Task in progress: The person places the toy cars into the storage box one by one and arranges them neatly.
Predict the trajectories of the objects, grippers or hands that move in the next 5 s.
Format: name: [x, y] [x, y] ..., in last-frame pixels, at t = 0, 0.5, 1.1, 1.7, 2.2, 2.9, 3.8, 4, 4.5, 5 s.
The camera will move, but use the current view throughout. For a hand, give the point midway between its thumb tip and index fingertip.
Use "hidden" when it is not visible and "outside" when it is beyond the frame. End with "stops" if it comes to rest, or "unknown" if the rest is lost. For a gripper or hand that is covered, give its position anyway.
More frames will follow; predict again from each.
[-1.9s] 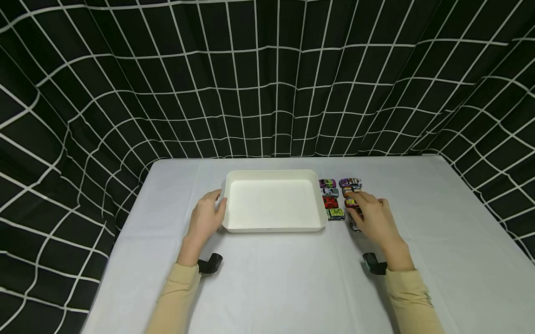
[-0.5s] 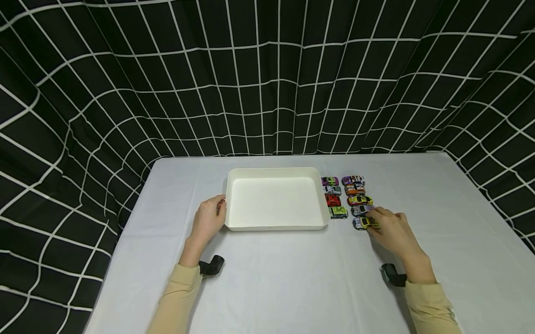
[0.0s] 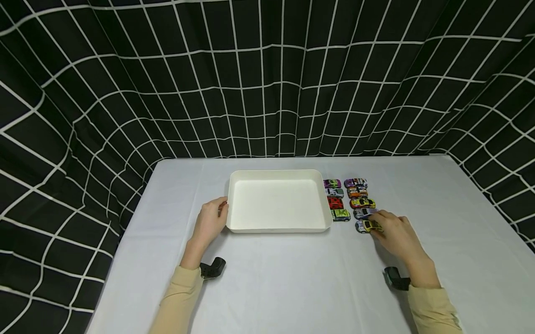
yellow and silver toy car: [369, 225] [370, 222] [360, 213] [345, 204] [328, 201] [308, 196] [292, 189] [289, 188] [282, 186] [277, 185]
right hand: [376, 226] [377, 223] [367, 214] [351, 207] [336, 202] [316, 198] [300, 190] [298, 190] [291, 188] [285, 187]

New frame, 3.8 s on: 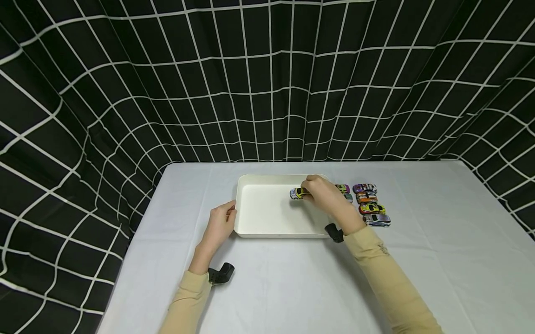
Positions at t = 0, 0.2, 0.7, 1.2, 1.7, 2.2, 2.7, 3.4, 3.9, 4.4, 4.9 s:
yellow and silver toy car: [300, 193] [298, 192] [290, 191] [285, 189] [277, 188] [268, 186] [262, 187] [255, 188] stops
right hand: [309, 195] [306, 194] [299, 192] [293, 191] [284, 190] [276, 188] [269, 189] [262, 189] stops

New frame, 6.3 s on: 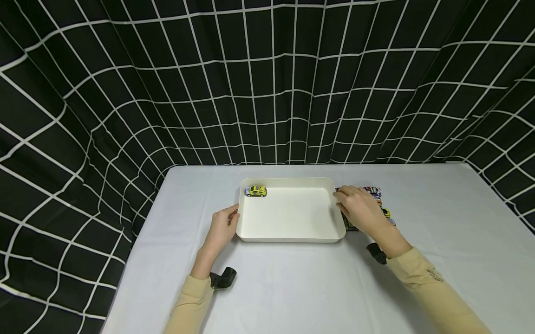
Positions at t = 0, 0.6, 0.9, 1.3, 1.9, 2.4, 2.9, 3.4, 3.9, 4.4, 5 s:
gray toy car: [391, 223] [391, 223] [391, 223] [391, 223] [380, 224] [380, 224] [380, 223] [374, 217] [362, 211] [347, 206] [330, 202]
right hand: [341, 200] [375, 213] [383, 218] [388, 221] [391, 223] [391, 223] [391, 222] [383, 217] [371, 210] [357, 206] [340, 202]

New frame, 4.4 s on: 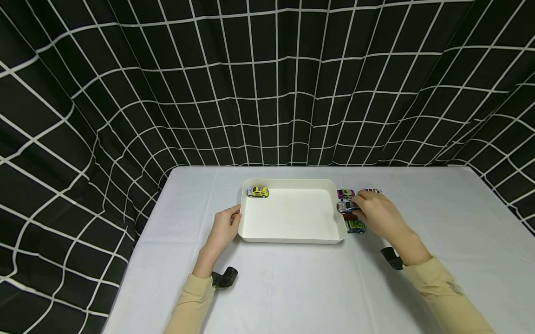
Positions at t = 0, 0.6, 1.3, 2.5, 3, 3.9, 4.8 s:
gray toy car: [349, 206] [332, 202] [316, 199] [292, 198] [285, 198] [277, 199] [266, 200]
right hand: [359, 207] [341, 203] [326, 201] [302, 200] [294, 200] [286, 200] [275, 200]

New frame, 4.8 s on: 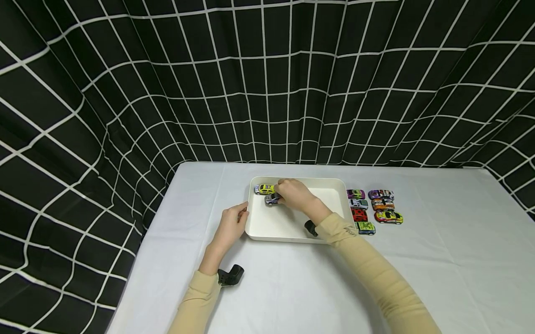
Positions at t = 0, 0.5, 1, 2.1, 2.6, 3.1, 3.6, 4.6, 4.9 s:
gray toy car: [274, 199] [270, 198] [266, 198] stops
right hand: [283, 199] [279, 199] [275, 198] [270, 199] [270, 199] [281, 193] [302, 196] [347, 202] [362, 204]

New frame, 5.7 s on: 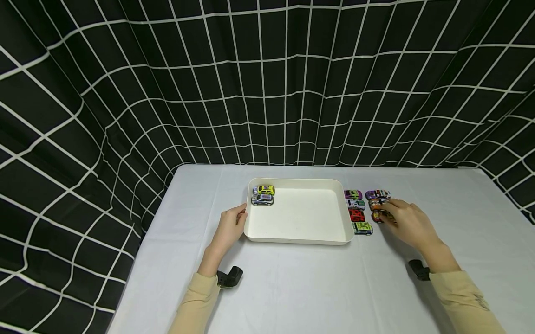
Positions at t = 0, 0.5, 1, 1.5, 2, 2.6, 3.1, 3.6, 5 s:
yellow and red toy car: [382, 216] [385, 216] [386, 216] [385, 215] [385, 215] [379, 209] [370, 204] [359, 202] [322, 200]
right hand: [386, 214] [391, 216] [395, 216] [395, 217] [396, 216] [389, 212] [380, 208] [371, 206] [335, 203]

